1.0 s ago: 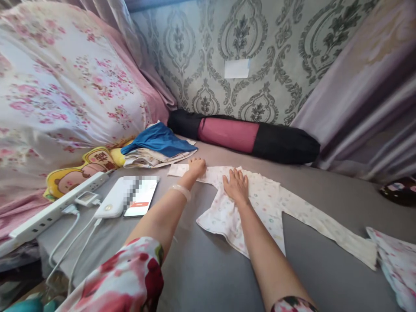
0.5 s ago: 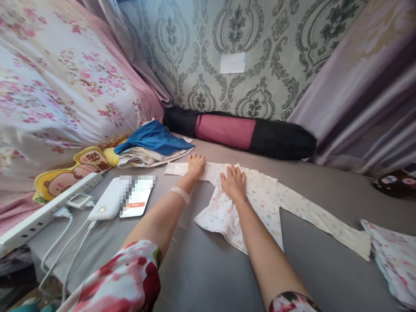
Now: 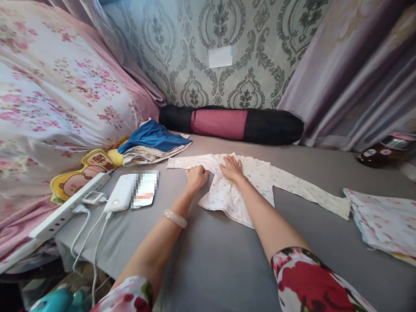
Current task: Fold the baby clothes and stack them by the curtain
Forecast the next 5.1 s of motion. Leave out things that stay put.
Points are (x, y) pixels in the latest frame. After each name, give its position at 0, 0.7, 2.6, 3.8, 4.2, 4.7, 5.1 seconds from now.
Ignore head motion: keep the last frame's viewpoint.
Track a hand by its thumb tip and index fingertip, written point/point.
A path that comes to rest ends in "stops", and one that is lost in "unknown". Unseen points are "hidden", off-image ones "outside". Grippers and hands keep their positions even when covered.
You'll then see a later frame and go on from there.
left hand: (207, 171)/(205, 174) (208, 196)/(203, 200) (204, 193)/(208, 190) (194, 186)/(196, 184) (227, 218)/(226, 212) (227, 213)/(227, 216) (228, 208)/(229, 203)
right hand: (222, 164)/(224, 158) (276, 218)/(281, 227) (212, 165)/(208, 167) (200, 224)/(199, 206) (264, 230)/(260, 224) (276, 230)/(262, 226) (263, 208)/(257, 213)

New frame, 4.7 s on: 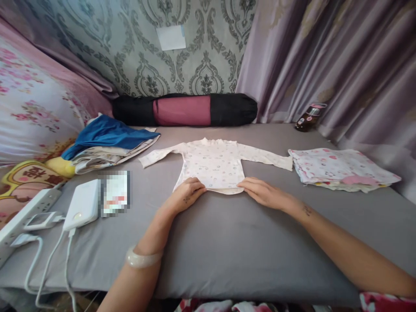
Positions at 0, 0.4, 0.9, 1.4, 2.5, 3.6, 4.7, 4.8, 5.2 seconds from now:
white patterned long-sleeve baby shirt: (211, 166) (213, 167) (212, 166) (212, 166) (212, 168) (218, 165) (222, 163) stops
left hand: (206, 190)/(207, 193) (206, 185)/(207, 182) (210, 190)/(208, 176) (209, 191)/(207, 177) (207, 187)/(206, 177) (208, 185)/(208, 177) (247, 156)/(239, 145) (247, 157)/(238, 145) (224, 147)/(221, 147)
right hand: (246, 190)/(236, 192) (234, 177)/(231, 183) (215, 151)/(222, 145) (217, 147)/(222, 141) (287, 159)/(281, 158) (260, 125)/(263, 124) unknown

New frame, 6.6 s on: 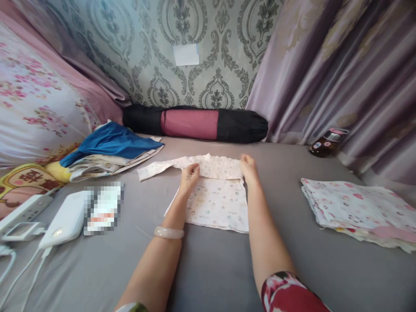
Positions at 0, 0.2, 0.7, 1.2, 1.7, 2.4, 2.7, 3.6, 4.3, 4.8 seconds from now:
left hand: (198, 168)/(199, 165) (197, 170)/(198, 166) (199, 174)/(199, 167) (200, 175)/(200, 166) (204, 173)/(204, 165) (207, 175)/(205, 169) (206, 175)/(203, 168) (200, 172)/(199, 165) (201, 173)/(200, 167) (185, 163)/(186, 160)
right hand: (242, 158)/(239, 156) (222, 165)/(223, 159) (222, 168)/(231, 163) (228, 168)/(236, 163) (226, 165)/(232, 157) (230, 164)/(236, 158) (230, 164)/(237, 158) (205, 165)/(207, 156) (203, 163)/(205, 156) (200, 165)/(203, 159)

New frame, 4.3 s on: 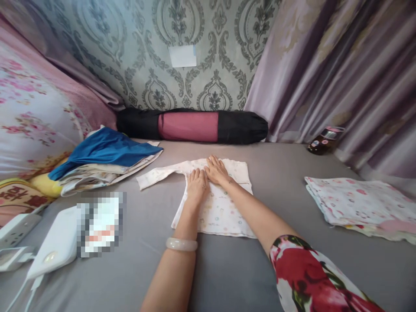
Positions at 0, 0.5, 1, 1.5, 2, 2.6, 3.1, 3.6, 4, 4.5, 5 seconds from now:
left hand: (205, 177)/(203, 171) (188, 168)/(189, 165) unknown
right hand: (206, 167)/(207, 159) (203, 170)/(206, 162) (201, 168)/(204, 161) (196, 168)/(198, 162) (195, 168)/(197, 162) (190, 172)/(191, 169) (185, 172)/(191, 166) (223, 167)/(216, 168) (228, 161)/(219, 163) (230, 170)/(229, 165) (236, 173)/(236, 168)

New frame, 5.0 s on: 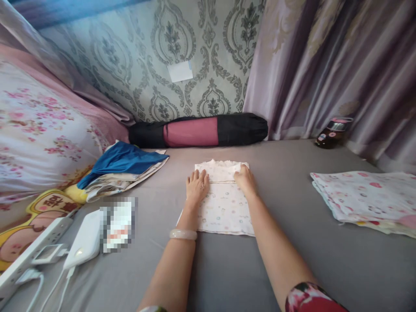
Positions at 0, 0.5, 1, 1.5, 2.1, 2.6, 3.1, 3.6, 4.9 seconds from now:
left hand: (207, 177)/(205, 170) (212, 177)/(210, 174) (212, 174)/(211, 168) (214, 174)/(211, 168) (215, 174)/(210, 167) (209, 173)/(208, 167) (210, 173)/(209, 166) (213, 174)/(210, 167) (187, 221)/(190, 211)
right hand: (238, 173)/(237, 169) (218, 175)/(217, 166) (214, 177)/(213, 170) (229, 174)/(235, 166) (225, 171)/(226, 164) (218, 169)/(217, 161) (212, 170)/(210, 164) (231, 174)/(232, 165) (257, 232)/(250, 220)

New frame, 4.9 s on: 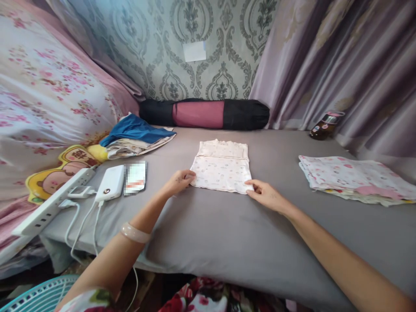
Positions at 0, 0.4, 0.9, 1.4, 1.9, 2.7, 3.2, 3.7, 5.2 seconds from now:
white patterned long-sleeve baby shirt: (222, 166) (223, 164) (224, 183) (223, 170) stops
left hand: (193, 179)/(195, 174) (190, 175)/(195, 171) (186, 199)/(192, 202) (195, 165)/(192, 170) (198, 155)/(198, 156) (198, 157)/(194, 162) (198, 177)/(192, 179) (197, 174)/(191, 179) (217, 163)/(211, 155)
right hand: (248, 190)/(244, 184) (255, 183)/(247, 178) (272, 211)/(258, 208) (257, 168)/(256, 170) (252, 158)/(251, 158) (255, 158)/(253, 163) (253, 180)/(255, 183) (254, 180)/(256, 183) (225, 162)/(230, 154)

